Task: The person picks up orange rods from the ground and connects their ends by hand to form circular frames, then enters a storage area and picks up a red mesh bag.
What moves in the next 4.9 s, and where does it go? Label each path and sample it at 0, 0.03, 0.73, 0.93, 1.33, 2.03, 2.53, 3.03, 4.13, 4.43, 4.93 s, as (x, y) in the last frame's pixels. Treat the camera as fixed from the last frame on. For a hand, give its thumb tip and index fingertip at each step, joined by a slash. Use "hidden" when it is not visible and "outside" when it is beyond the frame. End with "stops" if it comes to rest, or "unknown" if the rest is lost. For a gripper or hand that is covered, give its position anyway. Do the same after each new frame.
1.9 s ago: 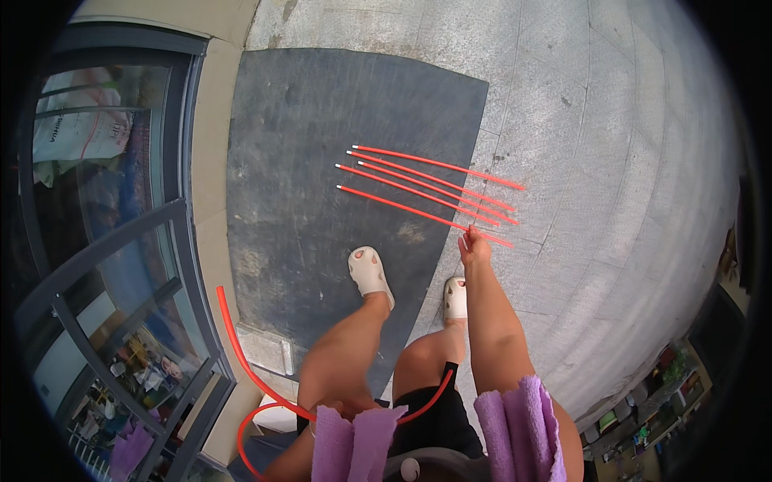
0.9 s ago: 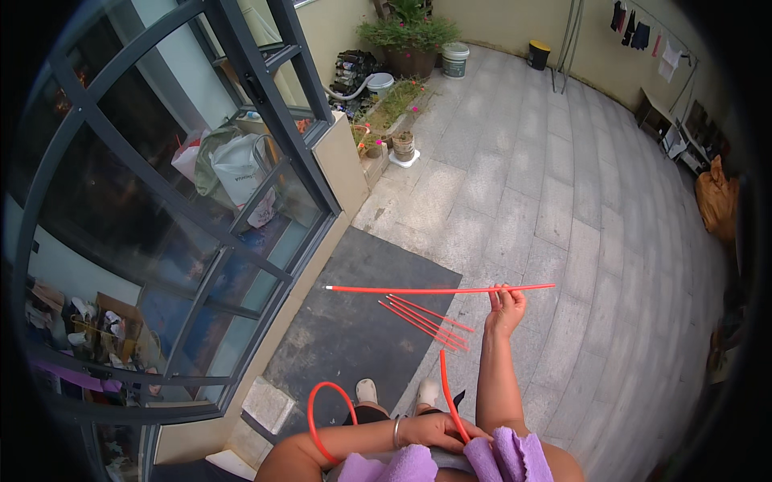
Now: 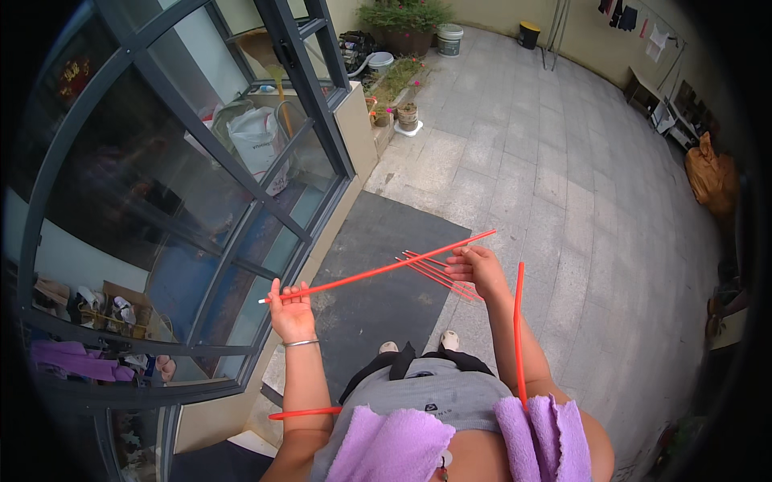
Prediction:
orange rod with white connector (bendable into a hoop): (380, 270) (360, 281) (341, 349) (386, 295) (388, 295) (387, 275) (376, 319) (380, 342) (403, 314) (403, 313) (405, 326)
bent orange rod without connector: (520, 355) (520, 350) (515, 307) (520, 286) (523, 313) (517, 333) (521, 336) (528, 335) (546, 333) stops
orange plastic hoop: (304, 413) (302, 414) (331, 405) (317, 417) (309, 453) (313, 407) (301, 410) (298, 420) (313, 418) (308, 417) (306, 412)
left hand: (275, 286)/(283, 273) (276, 281)/(279, 265) (387, 304)/(379, 272) (358, 323)/(356, 307) (289, 349)/(292, 338) (252, 300)/(257, 287) (227, 361)/(246, 366) (253, 351)/(264, 358) (401, 356)/(399, 354) (402, 353)/(401, 354) (401, 345)/(404, 343)
right hand: (468, 248)/(459, 248) (460, 252)/(452, 254) (416, 255)/(406, 259) (485, 212)/(474, 208) (498, 223)/(494, 218) (523, 216)/(520, 203) (514, 231)/(510, 246) (484, 281)/(474, 296) (427, 353)/(429, 346) (424, 350)/(431, 346) (423, 344)/(422, 338)

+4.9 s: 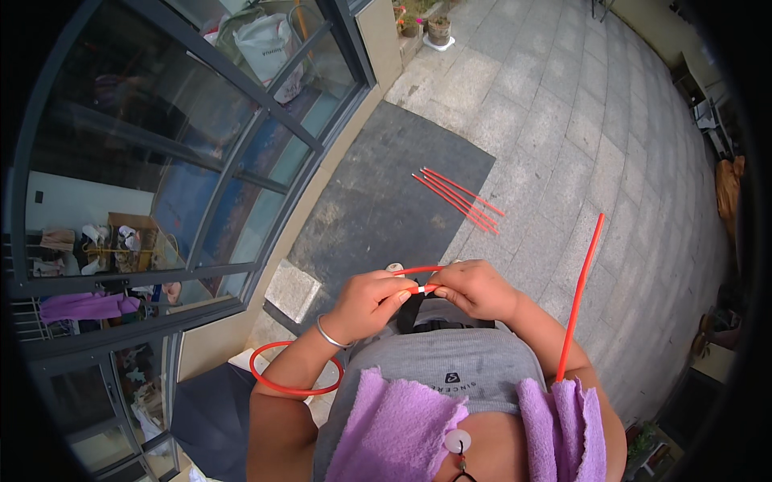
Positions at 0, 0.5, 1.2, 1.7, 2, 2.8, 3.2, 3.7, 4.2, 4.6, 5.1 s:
orange rod with white connector (bendable into a hoop): (417, 270) (420, 287) (424, 308) (428, 299) (399, 230) (211, 371) (168, 422) (176, 358) (166, 350) (166, 386) (167, 340)
bent orange rod without connector: (575, 306) (570, 306) (575, 315) (573, 316) (545, 305) (460, 272) (281, 285) (237, 237) (153, 311) (170, 351) (156, 307)
orange plastic hoop: (296, 368) (296, 362) (295, 371) (301, 370) (309, 363) (208, 430) (164, 429) (204, 424) (196, 404) (195, 421) (193, 394)
dark-framed sliding glass door: (145, 175) (145, 175) (145, 175) (145, 175) (145, 175) (145, 175) (145, 175) (145, 175) (145, 175) (117, 196) (123, 161)
left hand: (410, 294)/(414, 290) (415, 306)/(420, 300) (416, 319)/(420, 311) (416, 290)/(420, 289) (341, 232)/(361, 231) (259, 427)/(276, 410) (165, 457)/(160, 453) (181, 341)/(178, 333) (174, 320)/(174, 315) (165, 353)/(167, 350) (168, 321)/(166, 319)
right hand: (436, 295)/(435, 286) (433, 309)/(436, 301) (435, 320)/(432, 314) (444, 294)/(440, 282) (597, 224)/(569, 262) (433, 160)/(420, 186) (224, 222)/(234, 239) (200, 241)/(210, 249) (128, 304)/(135, 313) (124, 309)/(116, 310) (126, 274)/(122, 277)

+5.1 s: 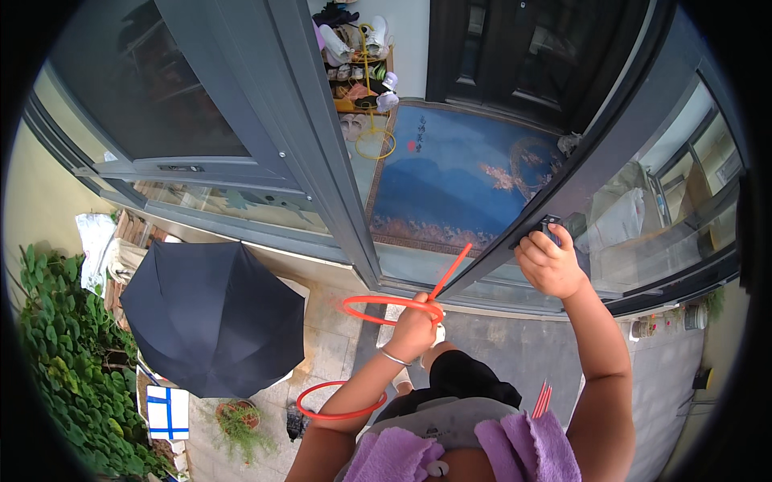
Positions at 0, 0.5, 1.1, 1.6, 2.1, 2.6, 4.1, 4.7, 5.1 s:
orange rod with white connector (bendable into a hoop): (390, 310) (451, 208) (492, 108) (552, 68) (618, 124) (599, 81) (625, 124) (591, 89) (583, 88)
bent orange rod without connector: (444, 281) (497, 196) (523, 130) (572, 91) (635, 149) (683, 181) hidden hidden hidden
orange plastic hoop: (341, 400) (392, 291) (461, 152) (516, 58) (575, 73) (576, 58) (589, 79) (553, 50) (552, 54)
dark-framed sliding glass door: (633, 211) (652, 280) (650, 339) (680, 341) stops
left hand: (437, 317)/(439, 313) (490, 225)/(491, 222) (527, 130)/(529, 131) (573, 95)/(575, 97) (617, 138)/(619, 141) (608, 107)/(609, 110) (621, 122)/(621, 124) (591, 87)/(591, 90) (584, 92)/(584, 94)
right hand: (530, 260)/(524, 252) (577, 286)/(576, 279) (557, 277)/(570, 274) (558, 294)/(560, 303) (634, 142)/(630, 140) (688, 188)/(686, 185) (624, 119)/(618, 116) (592, 93)/(587, 90) (587, 88)/(583, 87)

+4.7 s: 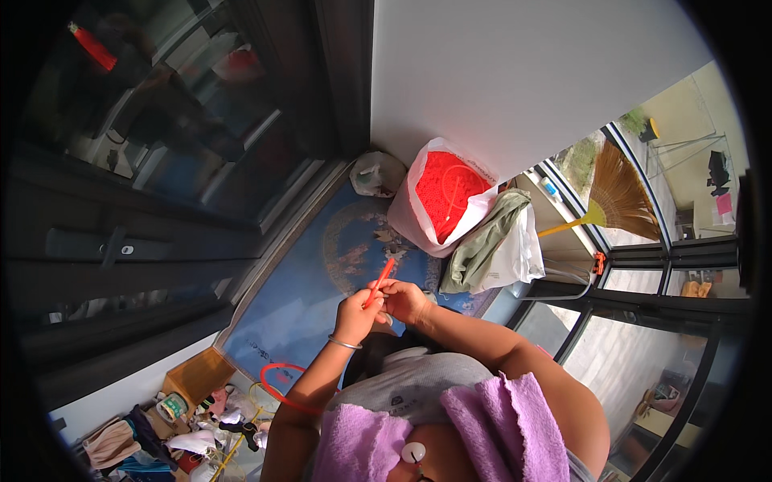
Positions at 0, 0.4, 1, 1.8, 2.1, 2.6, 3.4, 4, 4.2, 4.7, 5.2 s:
orange rod with white connector (bendable into a hoop): (380, 281) (362, 281) (368, 246) (400, 214) (403, 211) (377, 242) (395, 205) (278, 289) (271, 321) (223, 319) (263, 351)
orange plastic hoop: (293, 388) (296, 382) (346, 265) (385, 222) (398, 213) (382, 246) (391, 207) (278, 294) (272, 325) (224, 322) (265, 354)
orange plastic hoop: (462, 187) (462, 187) (462, 187) (462, 187) (462, 187) (459, 190) (461, 142) (287, 249) (270, 316) (221, 316) (260, 350)
left hand: (381, 300)/(383, 297) (376, 311)/(379, 310) (358, 229)/(360, 233) (384, 217)/(373, 205) (382, 214)/(389, 213) (374, 241)/(387, 236) (394, 207)/(407, 202) (278, 283)/(282, 276) (266, 301)/(270, 297) (242, 301)/(247, 300) (360, 424)/(371, 429)
right hand: (388, 289)/(373, 286) (370, 281)/(360, 282) (368, 293)/(366, 291) (413, 226)/(415, 235) (419, 242)/(412, 241) (450, 209)/(448, 209) (483, 163)/(480, 158) (321, 216)/(315, 209) (228, 218)/(217, 210) (218, 307)/(232, 311) (243, 348)/(255, 344)

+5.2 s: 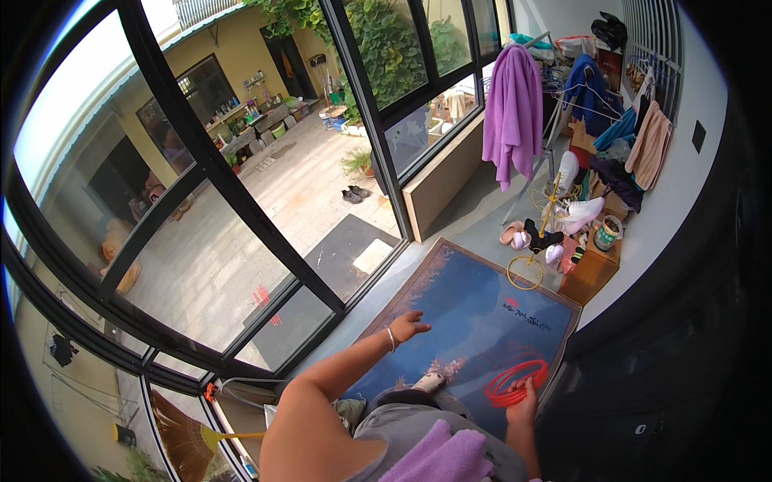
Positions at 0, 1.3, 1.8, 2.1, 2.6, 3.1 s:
orange rod with white connector (bendable into a hoop): (516, 382) (541, 299) (519, 277) (510, 255) (503, 286) (483, 328)
orange plastic hoop: (515, 380) (540, 297) (518, 278) (508, 256) (501, 287) (481, 327)
orange plastic hoop: (519, 384) (540, 294) (520, 272) (510, 250) (505, 283) (483, 327)
dark-framed sliding glass door: (199, 259) (224, 241) (273, 204) (285, 175) (316, 148) (342, 148)
left hand: (427, 328)/(420, 314) (275, 230)/(270, 231) (301, 201)/(300, 201) (332, 179)/(332, 178) (368, 149)/(366, 150) (375, 148)/(369, 148)
right hand: (535, 379)/(524, 387) (546, 290)/(541, 295) (524, 275)/(521, 281) (516, 255)/(512, 261) (504, 289)/(501, 294) (483, 328)/(476, 330)

